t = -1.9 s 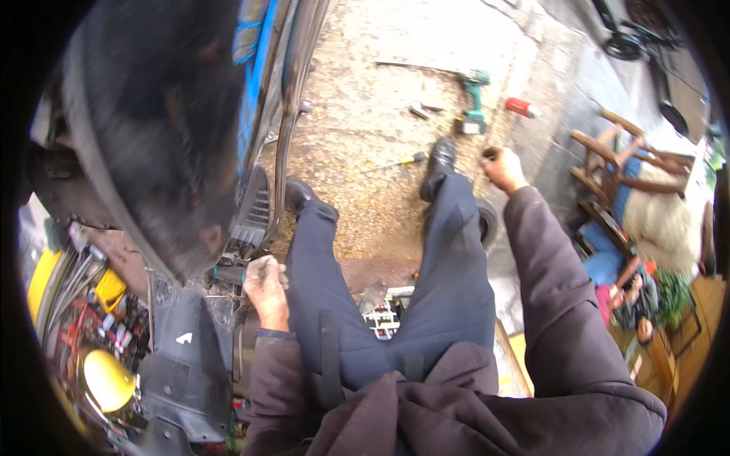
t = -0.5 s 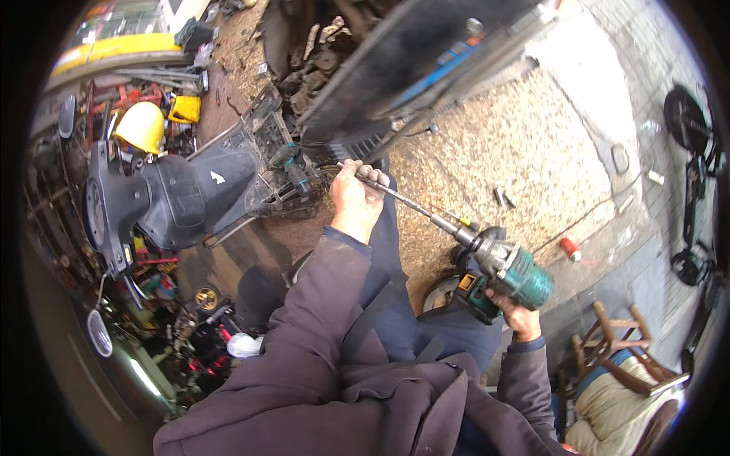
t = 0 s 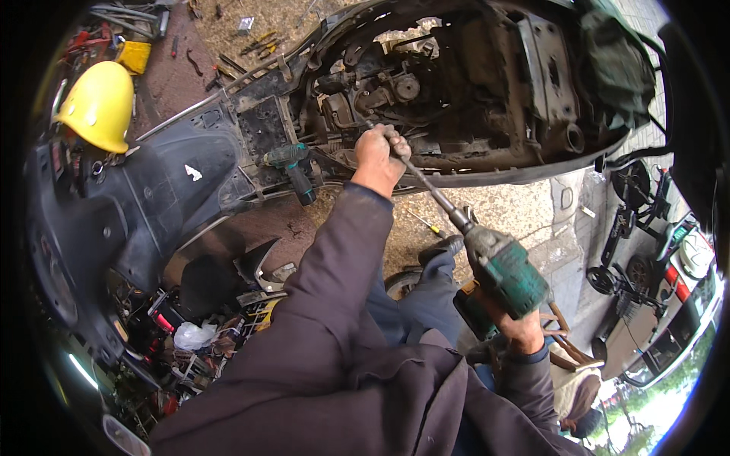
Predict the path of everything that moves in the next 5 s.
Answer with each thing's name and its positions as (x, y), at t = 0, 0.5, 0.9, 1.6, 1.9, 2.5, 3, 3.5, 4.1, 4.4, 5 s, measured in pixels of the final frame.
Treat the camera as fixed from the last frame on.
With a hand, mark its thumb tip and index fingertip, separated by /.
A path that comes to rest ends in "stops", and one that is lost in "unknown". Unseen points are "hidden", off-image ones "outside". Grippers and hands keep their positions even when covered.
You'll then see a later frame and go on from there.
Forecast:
green cordless impact wrench with long extension bar: (494, 264) (470, 163) (473, 130) (493, 122) (475, 106) (456, 151) (480, 259) (458, 245) (461, 224) stops
left hand: (382, 122)/(388, 130) (391, 118)/(389, 116) (392, 117)/(391, 117) (388, 102)/(389, 98) (385, 99)/(386, 95) (371, 87)/(373, 92) (408, 185)/(423, 183) (414, 204)/(418, 206) (412, 198)/(414, 202) (423, 192)/(423, 195) (428, 194)/(427, 196)
right hand: (481, 298)/(482, 284) (465, 220)/(471, 203) (474, 184)/(475, 164) (484, 169)/(489, 156) (465, 145)/(464, 126) (438, 199)/(439, 164) (471, 272)/(479, 255) (452, 254)/(453, 248) (463, 178)/(471, 177) (460, 181)/(462, 179) (443, 190)/(445, 188)

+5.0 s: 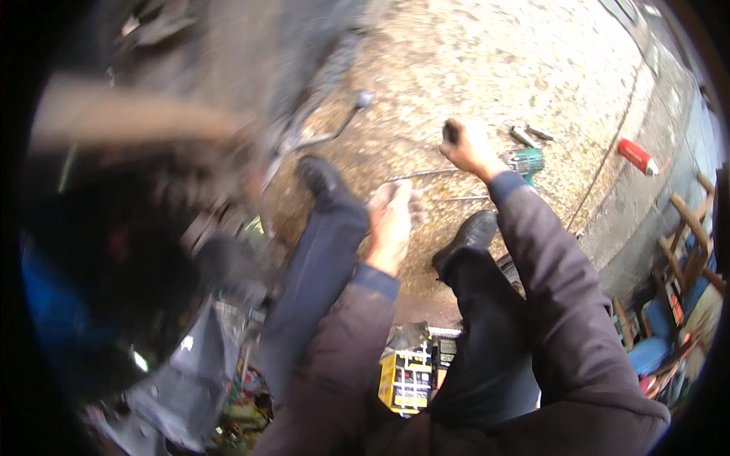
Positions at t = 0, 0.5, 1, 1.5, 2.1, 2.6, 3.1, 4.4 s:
left hand: (408, 184)/(411, 186) (350, 367)/(362, 377) (179, 244)/(198, 251) (195, 231)/(212, 234) (206, 238)/(215, 236) (201, 235)/(211, 239) (174, 254)/(181, 261) (187, 248)/(198, 253)
right hand: (445, 141)/(449, 134) (369, 401)/(360, 391) (138, 380)/(122, 364) (156, 267)/(161, 245) (158, 256)/(165, 240) (161, 257)/(168, 242) (163, 259)/(168, 252) (168, 255)/(176, 242)

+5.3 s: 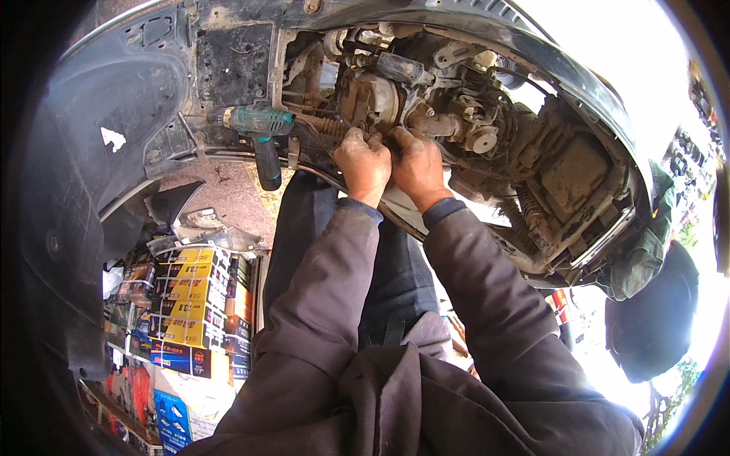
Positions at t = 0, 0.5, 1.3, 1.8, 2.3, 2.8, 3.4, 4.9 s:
green cordless impact wrench with long extension bar: hidden hidden hidden hidden hidden (412, 228) (392, 203) (350, 284)
left hand: (378, 133)/(369, 141) (375, 140)/(370, 146) (371, 131)/(365, 131) (371, 128)/(360, 128) (280, 136)/(275, 138) (269, 176)/(263, 177) (275, 196)/(270, 201) (409, 191)/(414, 189)
right hand: (389, 148)/(391, 137) (382, 145)/(387, 137) (385, 137)/(385, 126) (395, 162)/(400, 156) (362, 275)/(365, 265) (378, 262)/(379, 260) (383, 210)/(394, 206) (320, 289)/(321, 286)

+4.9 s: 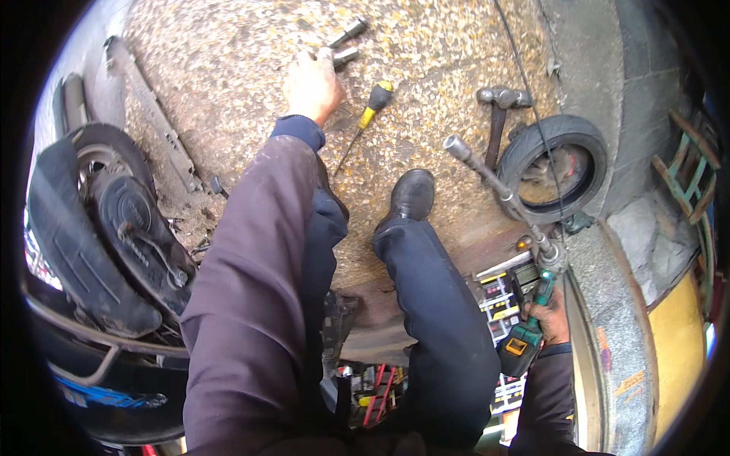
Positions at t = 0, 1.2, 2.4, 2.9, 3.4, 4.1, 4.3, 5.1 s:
green cordless impact wrench with long extension bar: (547, 268) hidden hidden hidden hidden hidden hidden (104, 313)
silver deep socket: (342, 57) hidden hidden hidden hidden hidden (37, 258) (102, 255)

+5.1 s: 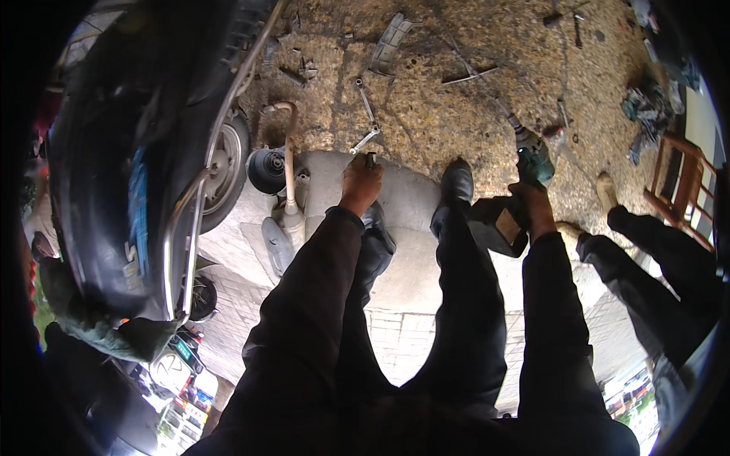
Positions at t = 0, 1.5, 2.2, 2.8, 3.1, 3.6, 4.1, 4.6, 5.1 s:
green cordless impact wrench with long extension bar: (530, 162) (518, 100) stops
silver deep socket: (371, 161) (415, 139) stops
black plastic engine fan cover: (268, 170) (268, 170) (268, 170) (268, 170) (270, 169) (243, 160) (270, 133) (246, 97) (238, 80)
left hand: (377, 163)/(372, 167) (272, 155)/(267, 149) (270, 219)/(237, 200) (282, 257)/(249, 247) (276, 199)/(266, 188) (241, 187)/(238, 180) (239, 156)/(239, 148) (222, 120)/(222, 115) (228, 96)/(211, 94)
right hand: (514, 185)/(514, 187) (479, 88)/(483, 82) (388, 118)/(369, 76) (430, 125)/(416, 92) (399, 122)/(391, 102) (377, 121)/(374, 102) (336, 142)/(332, 104) (272, 108)/(277, 73) (241, 77)/(240, 55)

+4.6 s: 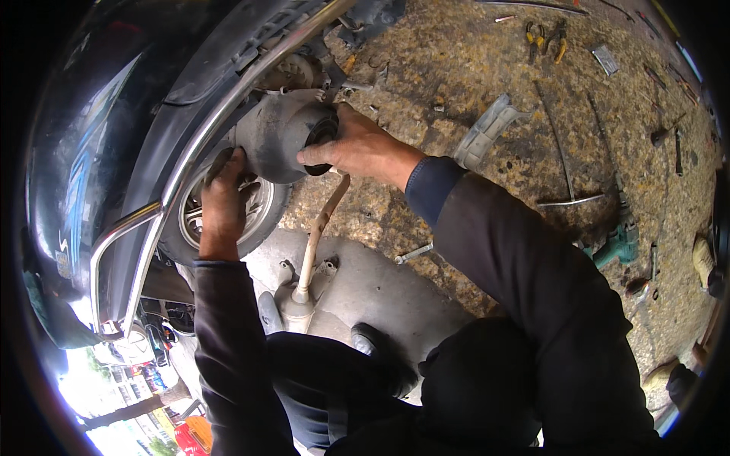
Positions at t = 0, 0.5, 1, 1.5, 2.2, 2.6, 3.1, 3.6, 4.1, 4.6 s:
black plastic engine fan cover: (285, 137) (280, 109) (292, 106) (291, 105) (288, 104) (284, 107) (285, 101) stops
left hand: (238, 152)/(247, 146) (257, 123)/(242, 113) (275, 127)/(261, 124) (275, 125)/(257, 123) (265, 131)/(251, 127) (258, 137)/(250, 133) (257, 130)/(251, 127) (260, 129)/(254, 127) (258, 129)/(238, 119) (254, 130)/(235, 121)
right hand: (302, 162)/(332, 120) (275, 103)/(291, 76) (291, 101)/(303, 78) (286, 105)/(298, 80) (293, 111)/(321, 82) (290, 111)/(312, 89) (286, 105)/(318, 81) (292, 110)/(322, 80) (304, 90)/(334, 82) (324, 43)/(339, 48)

